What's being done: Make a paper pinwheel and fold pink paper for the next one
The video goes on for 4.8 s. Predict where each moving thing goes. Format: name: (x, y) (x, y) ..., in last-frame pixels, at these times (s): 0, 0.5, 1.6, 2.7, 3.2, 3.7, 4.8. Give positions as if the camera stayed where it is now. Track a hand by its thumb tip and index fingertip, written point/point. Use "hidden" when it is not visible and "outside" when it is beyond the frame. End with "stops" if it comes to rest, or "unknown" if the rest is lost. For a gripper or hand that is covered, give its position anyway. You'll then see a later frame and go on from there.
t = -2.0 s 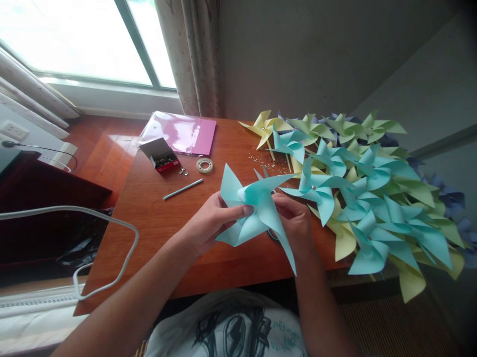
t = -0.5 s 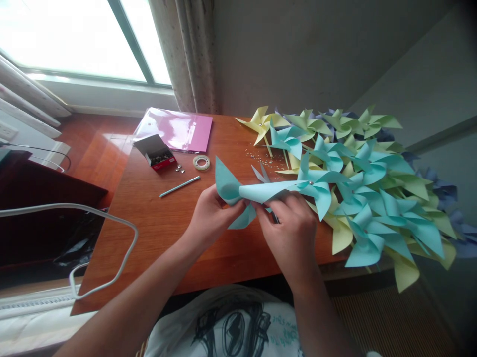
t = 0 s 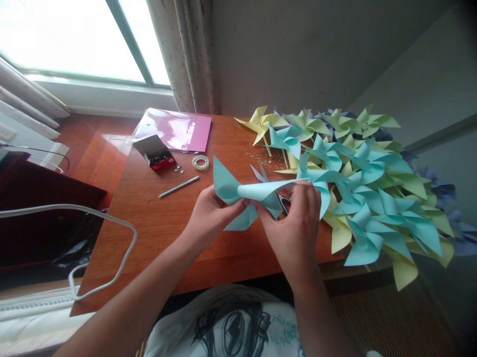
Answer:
light blue paper pinwheel: (250, 194) (254, 197) (264, 235) (276, 243) (266, 245) (255, 248) (253, 248)
light blue paper stick: (179, 186) (179, 186) (179, 186) (200, 180) (242, 210) (242, 212) (237, 209)
left hand: (256, 202)/(243, 201) (259, 209)/(252, 200) (260, 232)/(269, 224) (209, 179)/(212, 178) (253, 202)/(251, 206) (253, 203)/(252, 206) (249, 196)/(246, 196)
right hand: (258, 198)/(274, 193) (257, 205)/(264, 193) (281, 224)/(267, 222) (286, 241)/(283, 234) unknown

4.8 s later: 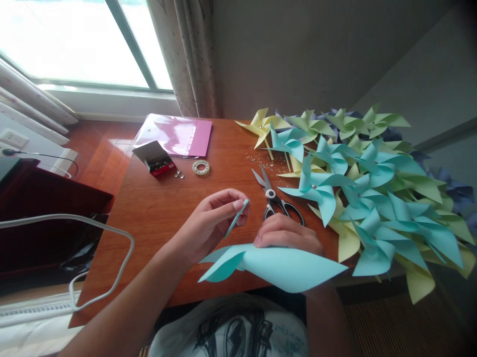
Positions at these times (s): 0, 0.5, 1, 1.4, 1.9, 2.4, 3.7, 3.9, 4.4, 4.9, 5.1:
light blue paper pinwheel: (253, 262) (255, 252) (251, 251) (252, 255) (253, 257) (253, 258) (251, 258) (251, 258) (252, 265) (252, 269) (257, 258)
light blue paper stick: (236, 219) (239, 225) (252, 226) (254, 232) (254, 236) (254, 237) (253, 238) (253, 238) (253, 242) (249, 245) (251, 237)
left hand: (249, 204)/(246, 205) (253, 214)/(248, 219) (254, 226)/(252, 227) (254, 233)/(254, 233) (255, 238)/(255, 238) (254, 240)/(254, 240) (257, 239)/(250, 244) (258, 240)/(250, 244) (255, 246)/(253, 246) (256, 252)/(253, 252) (254, 235)/(255, 242)
right hand: (258, 248)/(253, 255) (265, 242)/(256, 244) (266, 236)/(253, 241) (261, 239)/(253, 246) (261, 242)/(253, 252) (259, 245)/(254, 254) (260, 239)/(253, 249) (261, 239)/(256, 250) (262, 245)/(251, 251) (267, 250)/(256, 256) (275, 242)/(263, 249)

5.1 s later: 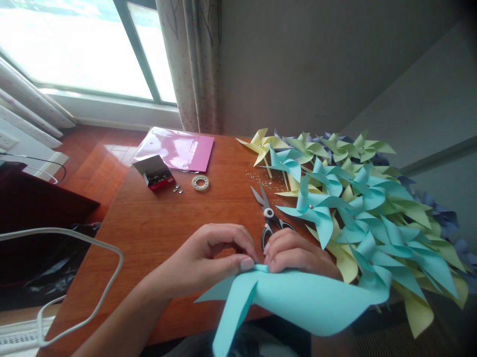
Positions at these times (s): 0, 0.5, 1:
light blue paper pinwheel: (261, 291) (272, 243) (266, 234)
left hand: (257, 264)/(258, 270) (259, 270)/(267, 262) (256, 255)/(252, 264)
right hand: (280, 273)/(267, 280) (281, 240)/(280, 237) (278, 232)/(275, 227)

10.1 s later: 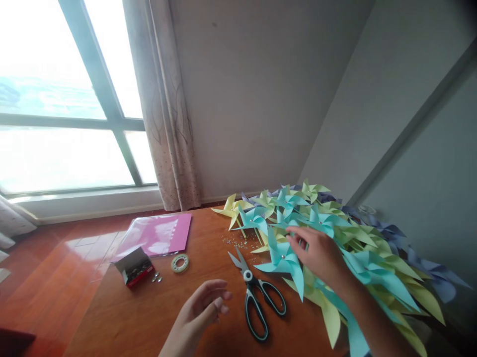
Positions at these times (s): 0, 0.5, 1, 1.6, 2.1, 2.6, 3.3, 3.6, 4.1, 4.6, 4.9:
black-handled scissors: (248, 277) (248, 277) (248, 277) (248, 277) (248, 277) (248, 277) (248, 277) (248, 277) (247, 293) (196, 306) (155, 316)
pink square paper sheet: hidden hidden hidden hidden (185, 226) (186, 225) (225, 215) (206, 318) (193, 324) (222, 298) (239, 315)
left hand: (225, 295)/(226, 287) (219, 294)/(218, 287) (149, 276)/(146, 277) (193, 246)/(188, 238) (185, 244)/(180, 236) (188, 240)/(180, 237) (216, 240)/(217, 240) outside/(215, 353) outside/(178, 351) (203, 337)/(210, 328) (225, 346)/(239, 344)
right hand: (288, 238)/(284, 232) (256, 319)/(246, 321) (255, 326)/(246, 326) (257, 325)/(246, 328) (258, 325)/(246, 328) (259, 324)/(248, 328) (259, 322)/(248, 320) (270, 323)/(262, 307) outside unknown

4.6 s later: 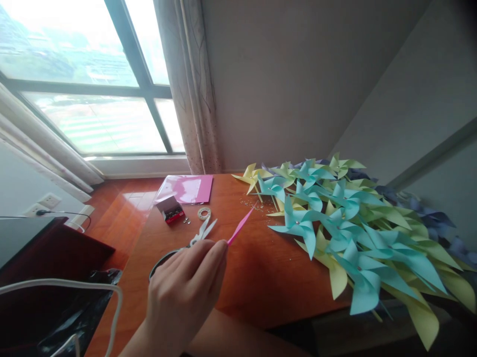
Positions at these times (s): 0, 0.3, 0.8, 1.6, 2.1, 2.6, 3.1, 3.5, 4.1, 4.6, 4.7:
black-handled scissors: (213, 243) (184, 243) stops
pink square paper sheet: (235, 233) (249, 250) (235, 255) (236, 260) (234, 256) (238, 260) (234, 256) stops
left hand: (218, 255)/(225, 250) (236, 267)/(247, 268) (239, 280)/(247, 281) (253, 289)/(252, 284) (246, 287)/(252, 288) (252, 287)/(263, 309) (254, 273)/(252, 298) (254, 272)/(254, 295) (256, 273)/(257, 298) stops

